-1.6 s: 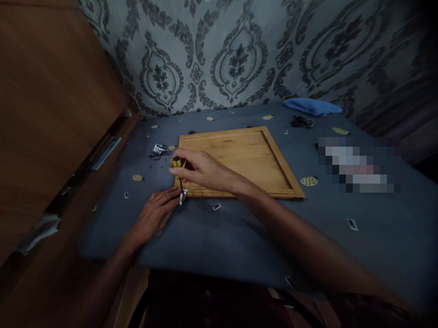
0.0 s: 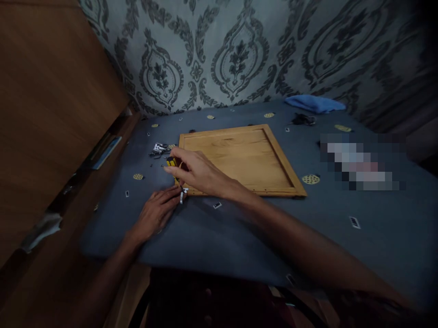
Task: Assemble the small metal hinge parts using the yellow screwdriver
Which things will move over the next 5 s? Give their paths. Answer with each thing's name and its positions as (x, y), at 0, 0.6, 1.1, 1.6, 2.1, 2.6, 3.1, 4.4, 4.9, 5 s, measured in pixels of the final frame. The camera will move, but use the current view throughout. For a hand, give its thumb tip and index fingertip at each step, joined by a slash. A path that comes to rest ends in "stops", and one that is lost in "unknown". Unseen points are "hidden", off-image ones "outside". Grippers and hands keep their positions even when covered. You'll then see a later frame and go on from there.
yellow and black screwdriver: (174, 171) (175, 171) (174, 171) (181, 162) (178, 168) stops
right hand: (164, 168)/(169, 168) (167, 166)/(163, 162) (163, 170)/(167, 167) (170, 154)/(177, 156) (168, 162)/(173, 165) (170, 170)/(167, 168) (166, 174)/(169, 173) (171, 162)/(171, 161) (169, 168)/(170, 167) (168, 169)/(170, 169)

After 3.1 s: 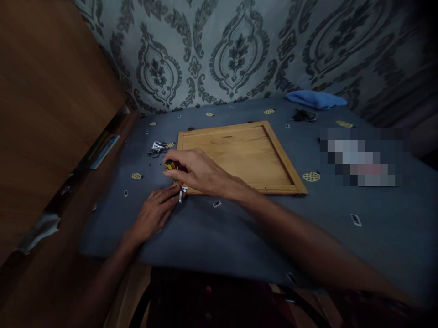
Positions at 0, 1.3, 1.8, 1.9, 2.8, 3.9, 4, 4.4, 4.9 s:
yellow and black screwdriver: (174, 171) (177, 167) (176, 168) (176, 169) (180, 158) (177, 170) (176, 170) (176, 169) (179, 158)
right hand: (163, 173)/(167, 172) (169, 161)/(169, 160) (167, 166)/(167, 166) (166, 168)/(168, 168) (168, 153)/(173, 154) (167, 170)/(170, 171) (166, 170)/(170, 171) (163, 170)/(168, 168) (167, 153)/(174, 155)

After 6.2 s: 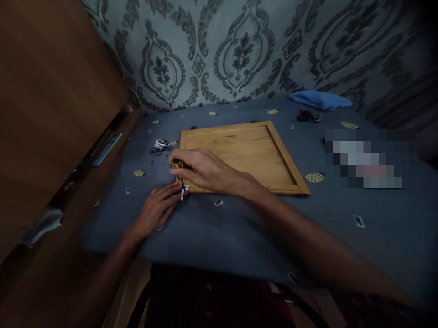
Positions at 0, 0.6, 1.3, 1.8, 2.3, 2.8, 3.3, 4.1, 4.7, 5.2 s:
yellow and black screwdriver: (179, 169) (179, 170) (178, 179) (186, 174) (185, 175) (182, 177) (179, 177) (181, 176) (181, 178) (200, 155)
right hand: (169, 171)/(172, 171) (168, 168)/(168, 171) (159, 145)/(176, 173) (181, 123)/(188, 162) (178, 133)/(186, 166) (165, 142)/(185, 169) (151, 153)/(171, 172) (165, 149)/(158, 154) (169, 147)/(161, 152) (199, 126)/(195, 128)

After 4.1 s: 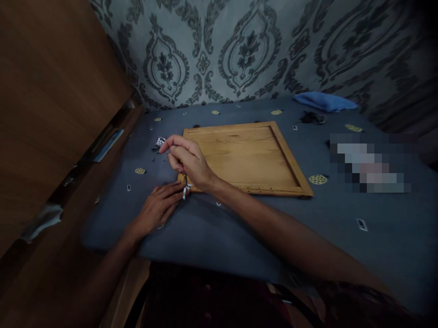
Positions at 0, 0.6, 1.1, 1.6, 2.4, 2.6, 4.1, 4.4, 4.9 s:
yellow and black screwdriver: (185, 175) (184, 177) (204, 153) (210, 157) (215, 161) stops
left hand: (177, 200)/(189, 192) (178, 200)/(188, 193) (178, 201)/(190, 191) (177, 201)/(190, 191) (176, 200)/(187, 194) (174, 196)/(185, 190) (151, 158)/(154, 157) (152, 158)/(154, 156) (152, 162)/(156, 158)
right hand: (168, 147)/(162, 152) (172, 145)/(165, 149) (204, 124)/(200, 126) unknown

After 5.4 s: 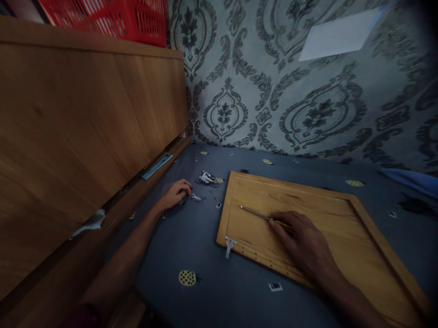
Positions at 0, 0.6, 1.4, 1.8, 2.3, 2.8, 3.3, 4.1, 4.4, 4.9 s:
small metal hinge: (195, 197) (195, 195) (194, 201) (195, 203) (196, 202) (204, 205) (222, 222) (247, 249) (248, 252) (249, 256)
left hand: (185, 191)/(191, 197) (190, 197)/(191, 194) (193, 197)/(191, 197) (194, 198)/(192, 197) (195, 195)/(195, 195) (201, 197)/(205, 196) (212, 210)/(219, 205) (229, 255)/(238, 233) (236, 270)/(245, 242) (240, 273)/(245, 247)
right hand: (271, 219)/(269, 219) (271, 218)/(269, 218) (207, 208)/(201, 201) (204, 209)/(200, 208) (203, 209)/(201, 210) (209, 213)/(208, 215) (225, 232)/(226, 241) (239, 258)/(243, 270) (240, 258)/(241, 273) (242, 259)/(241, 278)

